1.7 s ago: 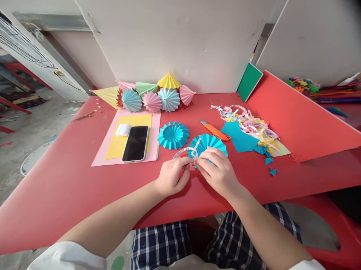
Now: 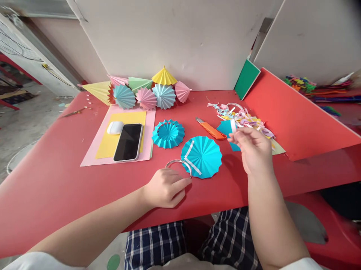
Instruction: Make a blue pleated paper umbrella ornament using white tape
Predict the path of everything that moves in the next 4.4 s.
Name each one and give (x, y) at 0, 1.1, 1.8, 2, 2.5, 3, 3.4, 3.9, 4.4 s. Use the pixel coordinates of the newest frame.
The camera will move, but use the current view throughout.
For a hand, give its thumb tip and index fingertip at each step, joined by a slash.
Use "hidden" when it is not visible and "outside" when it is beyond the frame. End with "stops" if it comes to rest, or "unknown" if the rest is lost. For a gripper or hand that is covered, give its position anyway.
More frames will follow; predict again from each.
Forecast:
blue pleated paper circle: (202, 157) (199, 166) (198, 170) stops
white tape roll: (178, 171) (160, 174) stops
white tape strip: (234, 127) (195, 154) (194, 154) (194, 154) (194, 153) (193, 154) (193, 155) (194, 156) hidden
left hand: (182, 186)/(192, 183) (191, 151)/(191, 141) (191, 153)/(194, 147) (191, 153)/(193, 147) (192, 154)/(194, 147) (192, 155)/(193, 146) (187, 157)/(192, 145) (194, 157)/(193, 142) (194, 157)/(195, 146)
right hand: (236, 132)/(236, 130) (200, 155)/(203, 159) (198, 153)/(202, 158) stops

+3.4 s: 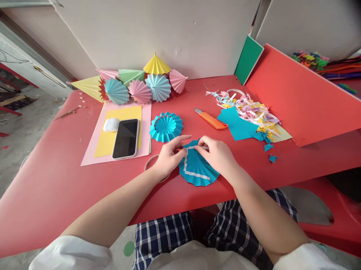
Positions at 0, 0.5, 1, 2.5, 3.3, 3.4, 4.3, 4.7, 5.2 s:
left hand: (186, 149)/(191, 137) (193, 149)/(192, 134) (193, 149)/(193, 138) (192, 148)/(192, 137) (192, 148)/(192, 137) (193, 148)/(192, 136) (194, 149)/(193, 139) (193, 149)/(195, 140) (197, 148)/(195, 140)
right hand: (196, 146)/(200, 149) (195, 147)/(199, 149) (197, 147)/(200, 148) (196, 146)/(199, 143) (197, 145)/(200, 147) (197, 145)/(199, 147) (197, 146)/(200, 147) (197, 145)/(200, 139) (199, 144)/(199, 147)

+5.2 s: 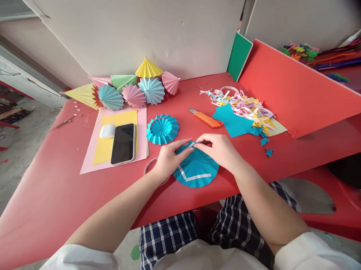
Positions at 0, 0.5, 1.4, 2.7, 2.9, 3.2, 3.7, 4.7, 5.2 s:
blue pleated paper circle: (196, 164) (203, 153) (208, 150) (210, 147) (211, 148) (212, 148) (212, 148) (210, 150) (210, 151)
left hand: (193, 148)/(191, 140) (200, 137)/(200, 137) (204, 135)/(205, 133) (205, 138)/(210, 134) (206, 139)/(211, 135) (208, 137)/(211, 129) (207, 137)/(213, 128) (205, 135)/(206, 132) (207, 136)/(207, 135)
right hand: (195, 144)/(196, 147) (207, 136)/(207, 139) (216, 134)/(212, 136) (218, 133)/(212, 134) (218, 133)/(212, 134) (221, 129)/(217, 129) (220, 128)/(217, 125) (217, 130)/(212, 128) (217, 132)/(211, 130)

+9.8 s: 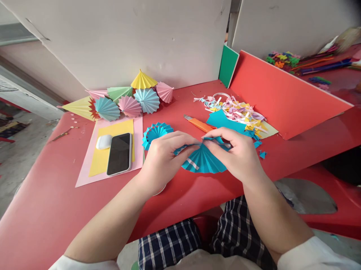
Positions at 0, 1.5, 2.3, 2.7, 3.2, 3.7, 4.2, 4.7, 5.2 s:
blue pleated paper circle: (203, 156) (201, 139) (192, 153) stops
white tape roll: (156, 184) (156, 184) (157, 184) (163, 166) (171, 154) (166, 153) (166, 156) (170, 172) (171, 169)
white tape strip: hidden (191, 122) (207, 156) (207, 156) hidden hidden hidden hidden hidden
left hand: (196, 147)/(201, 146) (184, 135)/(183, 117) (166, 173)/(162, 170) (164, 176)/(164, 178) (176, 165)/(178, 165) (174, 168)/(182, 159) (175, 169)/(181, 166) (184, 182)/(185, 169) (180, 181)/(182, 153)
right hand: (207, 142)/(203, 139) (208, 141)/(211, 115) (205, 137)/(203, 127) (208, 133)/(204, 127) (184, 157)/(176, 145) (186, 154)/(178, 144) (186, 156)/(176, 155) (185, 156)/(183, 158) (191, 149)/(190, 153)

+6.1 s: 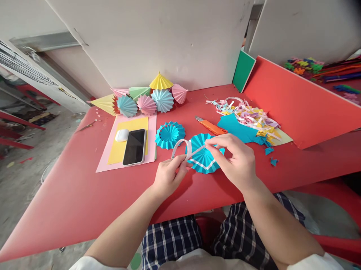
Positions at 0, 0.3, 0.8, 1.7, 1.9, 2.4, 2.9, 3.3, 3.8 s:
white tape roll: (182, 154) (181, 154) (179, 154) (178, 156) (177, 156) (177, 158) (177, 158) (179, 156) (167, 161)
white tape strip: (199, 149) (192, 143) (190, 147) (190, 147) (189, 147) (189, 148) (188, 149) (190, 154) (214, 132)
left hand: (185, 163)/(190, 160) (184, 164)/(190, 162) (184, 162)/(189, 161) (183, 161)/(187, 161) (182, 161)/(186, 160) (181, 162)/(185, 164) (181, 160)/(186, 162) (179, 159)/(185, 160) (173, 163)/(175, 167)
right hand: (211, 147)/(207, 145) (202, 156)/(193, 154) (195, 157)/(188, 155) (193, 155)/(190, 158) (192, 156)/(189, 157) (192, 158)/(187, 159) (190, 157)/(184, 159) (197, 152)/(196, 152) (222, 131)/(219, 134)

